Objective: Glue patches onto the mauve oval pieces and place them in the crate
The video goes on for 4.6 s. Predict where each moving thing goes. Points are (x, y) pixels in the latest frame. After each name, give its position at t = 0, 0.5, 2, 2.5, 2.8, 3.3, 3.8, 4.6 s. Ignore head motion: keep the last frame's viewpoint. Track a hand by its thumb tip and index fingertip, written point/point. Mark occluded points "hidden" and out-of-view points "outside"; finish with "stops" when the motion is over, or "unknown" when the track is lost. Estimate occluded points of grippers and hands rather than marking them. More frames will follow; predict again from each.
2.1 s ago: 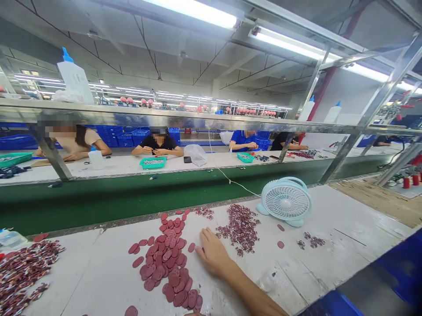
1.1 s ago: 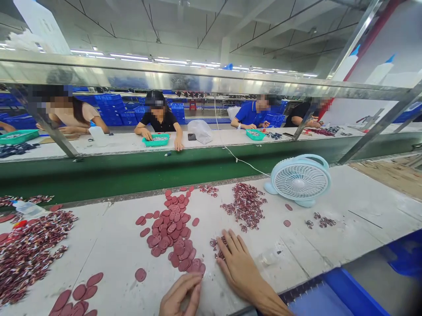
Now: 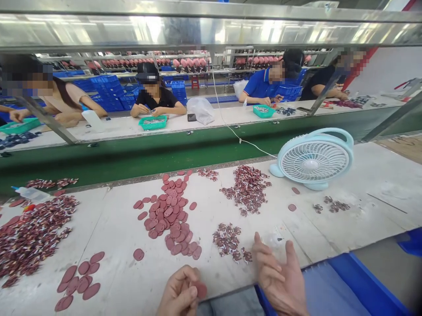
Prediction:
clear plastic glue bottle: (274, 243) (264, 249) (266, 307) (281, 280) (283, 240) (282, 234) stops
mauve oval piece: (199, 289) (209, 293) (222, 300) (223, 298) (221, 298) (218, 296) (229, 300) (231, 299)
maroon-and-white patch: hidden hidden hidden hidden (242, 255) (248, 256) (233, 294) (234, 293)
left hand: (196, 286)/(194, 284) (205, 297)/(207, 280) (220, 302)/(224, 292) (223, 298)/(224, 290) (219, 298)/(219, 288) (218, 296)/(218, 287) (228, 307)/(224, 292) (231, 310)/(229, 315)
right hand: (287, 242)/(262, 235) (268, 242)/(256, 242) (250, 309)/(247, 285) (273, 277)/(259, 269) (297, 248)/(263, 232) (251, 261)/(247, 258) (232, 309)/(228, 302) (233, 311)/(234, 303)

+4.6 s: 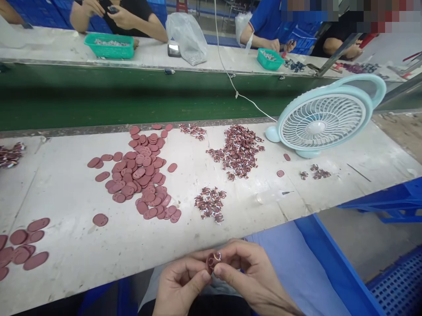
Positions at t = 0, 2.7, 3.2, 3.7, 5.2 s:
mauve oval piece: (212, 262) (244, 245) (250, 247) hidden hidden
maroon-and-white patch: (215, 258) (244, 244) (251, 246) hidden hidden
right hand: (212, 274)/(214, 267) (242, 242)/(245, 243) (265, 236)/(262, 242) (284, 202)/(259, 194) unknown

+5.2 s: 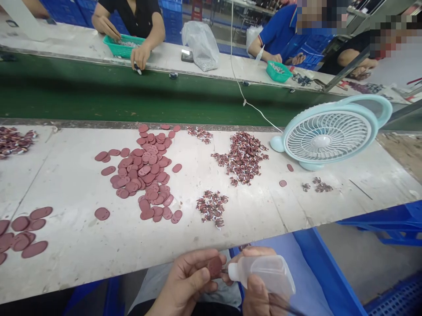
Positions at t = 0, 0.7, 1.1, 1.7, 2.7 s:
clear plastic glue bottle: hidden (268, 217) (276, 211) stops
mauve oval piece: (214, 267) (210, 262) (202, 257) (201, 260) (215, 262)
maroon-and-white patch: hidden hidden (225, 200) (232, 256) (219, 258)
left hand: (214, 266)/(216, 253) (211, 261)/(211, 249) (203, 259)/(202, 245) (204, 264)/(201, 248) (213, 271)/(209, 274)

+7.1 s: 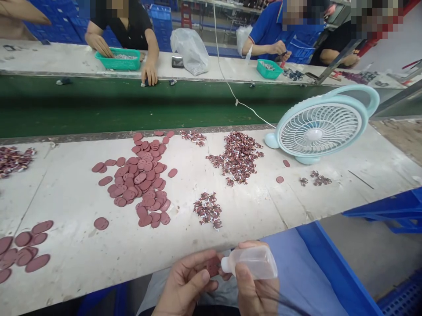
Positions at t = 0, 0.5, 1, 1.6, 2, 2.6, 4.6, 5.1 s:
clear plastic glue bottle: (252, 262) (255, 265) (258, 269) (257, 211) stops
mauve oval piece: (212, 266) (213, 266) (213, 265) (193, 258) (191, 259) (207, 268) (261, 261) (254, 255)
maroon-and-white patch: hidden hidden hidden (218, 224) (222, 230) (210, 262) (262, 261) (254, 254)
left hand: (215, 267)/(215, 253) (213, 267)/(215, 253) (213, 267)/(214, 252) (193, 259)/(194, 246) (191, 259)/(192, 245) (206, 273)/(203, 254) unknown
right hand: (233, 269)/(241, 249) (240, 265)/(242, 250) (236, 276)/(241, 252) (232, 234)/(231, 228) (221, 230)/(222, 232) (213, 269)/(206, 267) (260, 259)/(256, 256) (260, 254)/(258, 256)

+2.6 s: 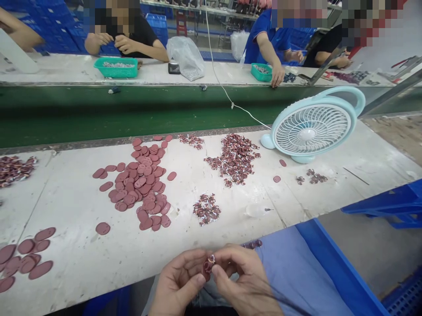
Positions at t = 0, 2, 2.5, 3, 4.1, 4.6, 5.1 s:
clear plastic glue bottle: (256, 211) (256, 211) (256, 211) (256, 211) (258, 257) (256, 264) (256, 262)
mauve oval piece: (208, 268) (262, 261) (255, 255) hidden hidden hidden hidden
maroon-and-white patch: (210, 262) (263, 261) (255, 254) hidden hidden hidden hidden
right hand: (213, 268)/(206, 267) (261, 259)/(257, 256) (261, 254)/(259, 256) (282, 221)/(250, 215) (254, 261)/(245, 244) (241, 266)/(244, 247) (244, 264)/(241, 247)

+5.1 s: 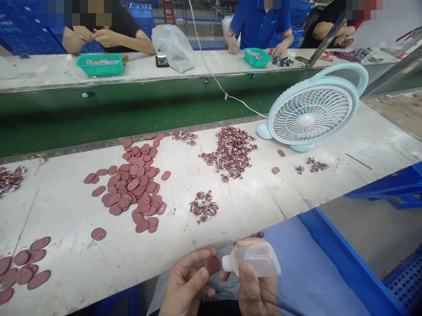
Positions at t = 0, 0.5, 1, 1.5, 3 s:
clear plastic glue bottle: (254, 260) (257, 258) (254, 208) stops
mauve oval piece: (212, 264) (212, 264) (195, 258) (185, 260) (204, 261)
maroon-and-white patch: hidden hidden hidden (206, 227) (207, 255)
left hand: (210, 263)/(209, 253) (211, 265)/(208, 252) (196, 259)/(194, 247) (185, 262)/(183, 248) (203, 266)/(202, 273)
right hand: (241, 263)/(238, 245) (250, 256)/(242, 243) (258, 213)/(237, 217) (209, 231)/(205, 231) (205, 261)/(205, 261)

